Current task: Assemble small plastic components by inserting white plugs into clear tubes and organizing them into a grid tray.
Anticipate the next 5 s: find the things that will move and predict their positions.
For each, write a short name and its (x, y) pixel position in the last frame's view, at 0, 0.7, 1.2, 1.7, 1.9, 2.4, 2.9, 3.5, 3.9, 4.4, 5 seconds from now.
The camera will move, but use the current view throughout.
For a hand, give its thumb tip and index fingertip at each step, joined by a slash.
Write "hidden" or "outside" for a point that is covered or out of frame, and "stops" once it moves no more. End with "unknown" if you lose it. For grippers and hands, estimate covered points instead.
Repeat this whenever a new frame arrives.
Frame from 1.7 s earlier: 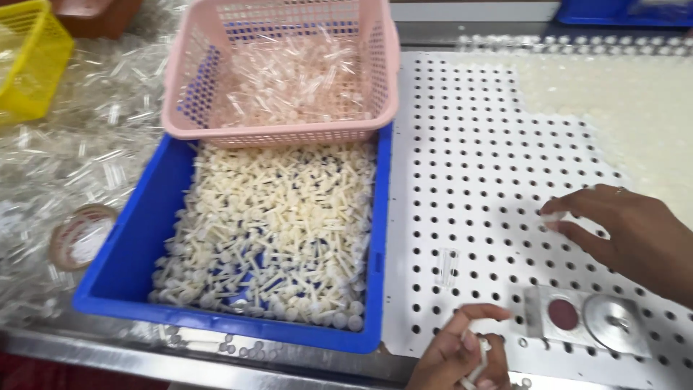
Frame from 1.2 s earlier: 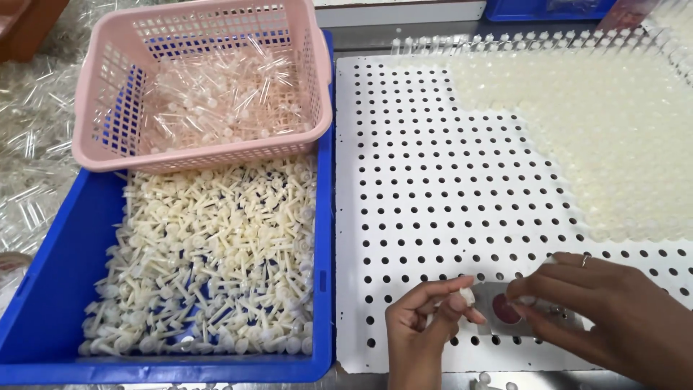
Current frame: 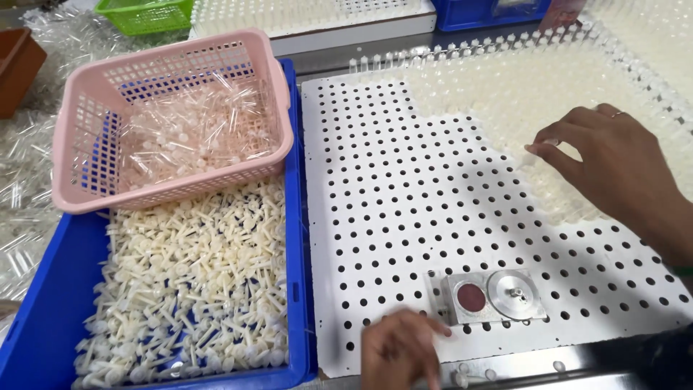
clear plastic tube: (534, 152) (514, 163) hidden hidden hidden hidden hidden hidden hidden hidden hidden
white plastic plug: (528, 160) (510, 168) hidden hidden hidden hidden hidden hidden hidden hidden hidden
clear plastic tube: hidden hidden hidden hidden hidden hidden hidden (334, 141) (373, 161) (376, 163) (302, 201)
right hand: (533, 158)/(543, 151) (524, 164)/(533, 164) (495, 157)/(512, 130) (486, 159)/(500, 145) (456, 149)/(466, 124) (311, 130)/(306, 116) (289, 146)/(277, 129) (338, 151)/(330, 138) (382, 180)/(369, 160) (390, 180)/(377, 165) (313, 197)/(306, 183)

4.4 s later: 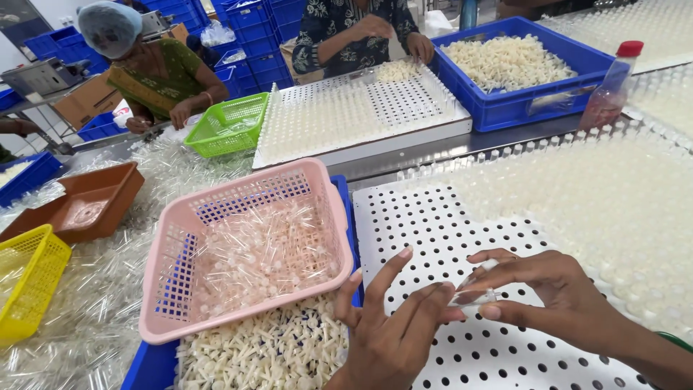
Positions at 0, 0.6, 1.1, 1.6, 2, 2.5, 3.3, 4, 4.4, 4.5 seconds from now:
clear plastic tube: (472, 298) (389, 339) hidden hidden hidden hidden hidden hidden hidden hidden
large bunch of clear tubes: hidden hidden hidden (251, 262) (261, 262) (250, 246) (379, 267) (423, 342) outside outside
left hand: (465, 314)/(443, 287) (266, 233)/(249, 225) (251, 266)/(185, 240) (263, 297)/(213, 243) (267, 306)/(234, 238) (271, 285)/(229, 224) (411, 294)/(354, 218) (439, 373)/(392, 283) outside/(406, 305) (411, 385)/(408, 321)
right hand: (487, 314)/(469, 295) (404, 337)/(390, 314) (281, 243)/(287, 210) (292, 296)/(271, 228) (293, 295)/(270, 227) (271, 284)/(250, 216) (395, 308)/(373, 205) (452, 386)/(418, 282) (512, 315)/(434, 305) (522, 296)/(444, 320)

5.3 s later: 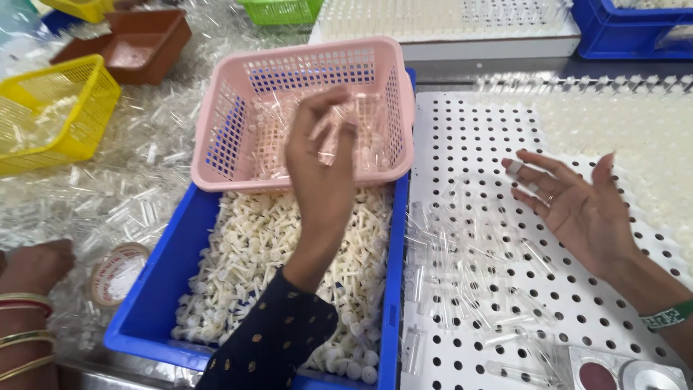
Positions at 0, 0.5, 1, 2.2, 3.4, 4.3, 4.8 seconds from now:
small bunch of clear tubes: hidden hidden (377, 116) (435, 213) (453, 202) (460, 219) hidden
left hand: (352, 122)/(351, 103) (293, 95)/(259, 92) (392, 134)/(383, 96) (461, 230)/(451, 208) (459, 211)/(446, 196) (458, 229)/(457, 214) (288, 262)/(282, 224)
right hand: (611, 153)/(516, 157) (591, 164)/(511, 171) (586, 170)/(505, 177) (457, 239)/(447, 214) (491, 189)/(478, 209) (483, 217)/(467, 220) (554, 324)/(563, 310)

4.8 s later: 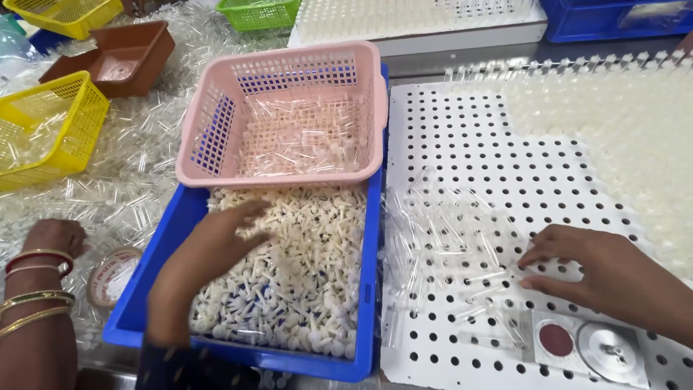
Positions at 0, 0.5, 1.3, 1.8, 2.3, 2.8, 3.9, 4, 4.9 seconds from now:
handful of white plugs: hidden (332, 224) (298, 211) (252, 214) (251, 233) (456, 349) (456, 330) (463, 344) (459, 342)
clear plastic tube: (524, 271) (623, 231) (618, 245) (681, 253) outside (580, 317) (555, 273) (596, 144) hidden
white plastic plug: hidden hidden hidden hidden hidden (495, 345) (546, 284) (576, 151) hidden
left hand: (275, 242)/(268, 207) (339, 249)/(343, 211) (323, 214)/(321, 216) (276, 188)/(281, 191) (262, 199)/(272, 199) (490, 339)/(492, 340) (491, 322)/(487, 330) (473, 319)/(483, 322) (445, 314)/(459, 311)
right hand: (524, 287)/(532, 275) (612, 239)/(602, 234) (611, 255)/(602, 243) (666, 260)/(659, 249) (691, 300)/(685, 289) (581, 332)/(581, 313) (569, 279)/(566, 266) (602, 150)/(602, 144) (535, 248)/(547, 235)

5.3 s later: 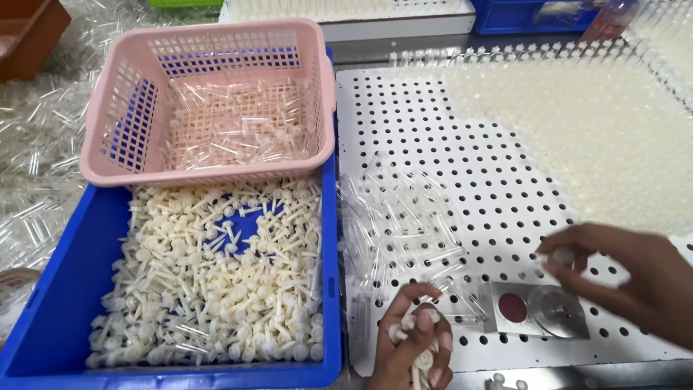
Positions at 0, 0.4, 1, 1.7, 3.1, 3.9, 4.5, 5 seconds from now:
handful of white plugs: (417, 344) (428, 342) (424, 335) (412, 331) (439, 334) (425, 339) (414, 331) (434, 351)
clear plastic tube: (557, 258) (523, 303) (493, 320) (500, 113) hidden hidden hidden hidden
white plastic plug: (431, 316) (469, 322) (468, 323) hidden hidden hidden hidden hidden
clear plastic tube: hidden hidden hidden hidden (521, 306) (509, 177) hidden hidden
white plastic plug: hidden hidden hidden hidden (466, 310) (493, 185) hidden hidden
left hand: (424, 310)/(437, 307) (459, 313)/(473, 312) (466, 314)/(467, 324) (403, 297)/(424, 308) (460, 302)/(471, 299) (423, 290)/(440, 301) (391, 299)/(409, 297) (417, 296)/(434, 286)
right hand: (550, 274)/(551, 256) (540, 322)/(522, 296) (511, 334)/(502, 311) (489, 124)/(499, 107) (538, 327)/(523, 300) (517, 190)/(520, 185) (481, 173)/(487, 157) (522, 250)/(528, 233)

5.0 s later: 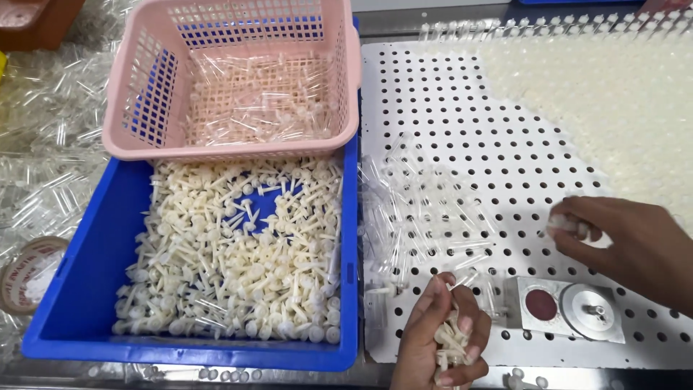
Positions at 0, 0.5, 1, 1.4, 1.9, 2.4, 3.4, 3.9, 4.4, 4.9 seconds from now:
handful of white plugs: (452, 341) (461, 350) (457, 331) (439, 322) (441, 338) (452, 333) (447, 337) (447, 332) (418, 324) (433, 328)
clear plastic tube: (565, 224) (543, 296) (520, 309) (550, 138) hidden hidden hidden hidden hidden hidden
white plastic plug: hidden (475, 309) (492, 311) (528, 148) hidden hidden hidden hidden hidden hidden
clear plastic tube: hidden hidden hidden hidden hidden (589, 215) (514, 311) (510, 307) (564, 110) hidden
white plastic plug: hidden hidden hidden hidden hidden (442, 310) (479, 308) (481, 308) (553, 118) hidden
left hand: (436, 284)/(456, 275) (465, 295)/(465, 302) (479, 301)/(477, 312) (432, 278)/(453, 271) (420, 290)/(444, 303) (425, 292)/(454, 298) (468, 304)/(478, 301) (469, 303)/(475, 309) (408, 289)/(431, 283) (417, 282)/(440, 290)
right hand: (554, 241)/(561, 222) (567, 322)/(546, 296) (533, 327)/(520, 304) (554, 152)/(554, 143) (552, 131)/(584, 114) (577, 233)/(585, 221) (552, 327)/(536, 302) (508, 318)/(504, 292) (556, 112)/(568, 111) (490, 246)/(503, 229)

